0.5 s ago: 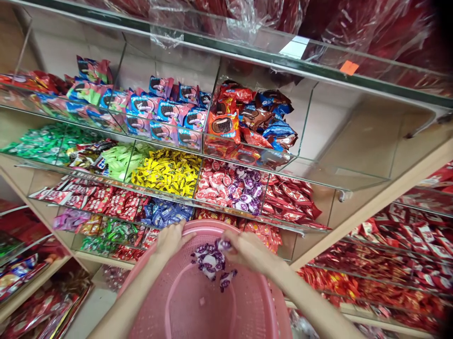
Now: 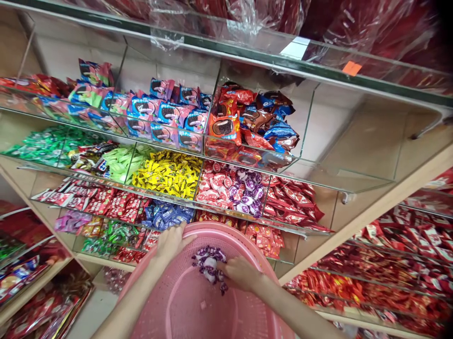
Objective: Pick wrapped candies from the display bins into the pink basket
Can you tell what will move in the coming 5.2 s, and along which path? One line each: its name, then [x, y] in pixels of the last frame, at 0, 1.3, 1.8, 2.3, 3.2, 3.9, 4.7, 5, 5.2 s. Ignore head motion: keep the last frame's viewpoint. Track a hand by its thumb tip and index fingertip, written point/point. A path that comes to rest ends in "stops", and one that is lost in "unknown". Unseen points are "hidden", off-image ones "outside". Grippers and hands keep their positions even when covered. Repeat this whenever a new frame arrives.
purple and white wrapped candy: hidden hidden [250, 203] [229, 258] [233, 264] stops
purple and white wrapped candy: hidden hidden hidden hidden hidden [249, 199] [237, 214] [224, 247] [221, 249]

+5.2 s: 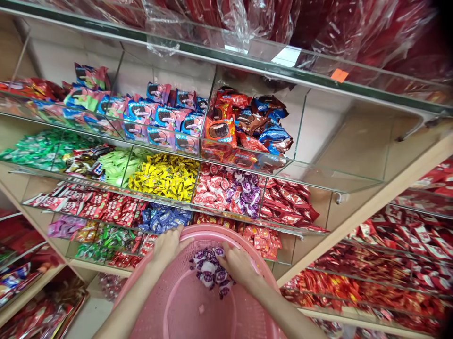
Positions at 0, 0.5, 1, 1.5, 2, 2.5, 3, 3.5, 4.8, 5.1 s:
red and white wrapped candy: hidden [242, 206] [236, 204] [200, 261] [184, 276] [178, 284] stops
red and white wrapped candy: hidden hidden hidden hidden hidden hidden [225, 196] [191, 250] [184, 295] [184, 295]
right hand: [222, 256]/[224, 250] [234, 209]/[239, 199] [234, 207]/[235, 205] [198, 265]/[198, 259] [185, 284]/[184, 277] [209, 220]/[209, 212] [219, 198]/[225, 195] [191, 258]/[191, 249] [185, 274]/[187, 263] [213, 198]/[214, 198]

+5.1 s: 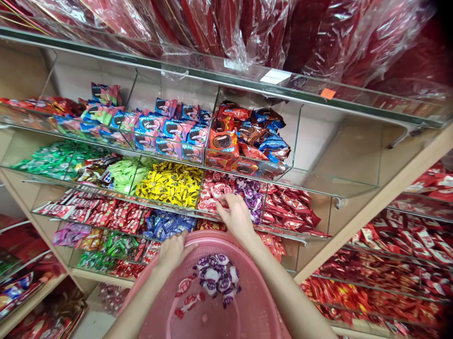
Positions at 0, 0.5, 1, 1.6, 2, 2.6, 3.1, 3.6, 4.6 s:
red and white wrapped candy: hidden [217, 192] [223, 207] [194, 283] [189, 292] [177, 303] stops
red and white wrapped candy: hidden hidden hidden hidden hidden hidden hidden [221, 193] [188, 276]
right hand: [217, 204]/[218, 204] [214, 194]/[220, 196] [213, 208]/[216, 208] [194, 295]/[199, 280] [187, 304]/[191, 284] [213, 209]/[214, 208] [220, 195]/[218, 186] [216, 197]/[220, 190] [183, 282]/[192, 272]

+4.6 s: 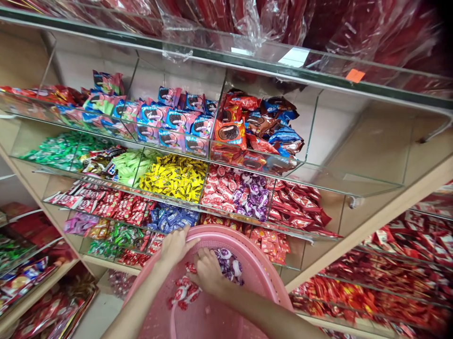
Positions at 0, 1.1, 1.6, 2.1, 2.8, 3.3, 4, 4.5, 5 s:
red and white wrapped candy: hidden hidden [220, 187] [199, 246] [182, 279] [178, 276] stops
red and white wrapped candy: hidden hidden hidden hidden hidden hidden hidden [217, 182] [205, 223]
right hand: [186, 274]/[195, 264] [206, 189]/[216, 190] [211, 187]/[218, 190] [198, 251]/[201, 244] [178, 284]/[187, 270] [206, 217]/[207, 217] [212, 181]/[217, 180] [212, 184]/[219, 183] [208, 230]/[211, 221]

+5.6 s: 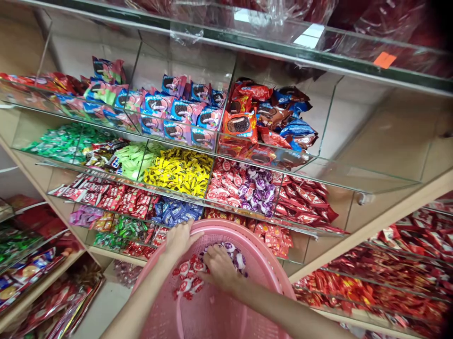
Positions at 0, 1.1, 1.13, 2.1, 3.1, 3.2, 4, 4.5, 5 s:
red and white wrapped candy: hidden [216, 175] [216, 175] [199, 261] [198, 257] [198, 257] [198, 257] [198, 257] hidden
red and white wrapped candy: hidden hidden hidden hidden hidden hidden [236, 177] [209, 226] [191, 273]
right hand: [197, 274]/[205, 264] [212, 175]/[221, 176] [212, 175]/[221, 176] [198, 265]/[203, 257] [232, 184]/[232, 184] [236, 180]/[238, 179] [233, 176]/[238, 175] [206, 231]/[209, 225] [186, 286]/[193, 274]

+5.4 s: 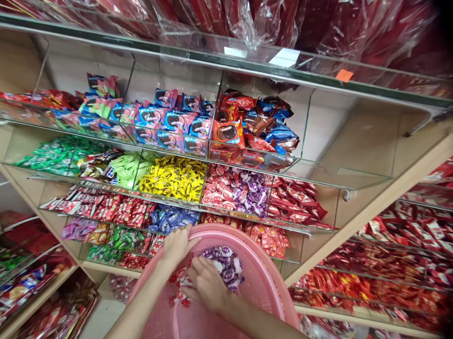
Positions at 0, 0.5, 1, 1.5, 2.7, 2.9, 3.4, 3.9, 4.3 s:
pink plastic basket: [211, 296] [211, 291] [211, 292] [211, 294] [211, 289] [211, 288] [211, 284] [211, 287] [211, 294]
red and white wrapped candy: hidden hidden [227, 187] [211, 226] [191, 272] stops
red and white wrapped candy: hidden hidden hidden hidden hidden hidden hidden [225, 179] [208, 212]
right hand: [181, 291]/[189, 278] [224, 194]/[226, 191] [224, 191]/[230, 190] [210, 233]/[214, 228] [193, 251]/[199, 245] [213, 199]/[215, 198] [223, 181]/[228, 182] [224, 179]/[229, 180] [210, 214]/[212, 211]

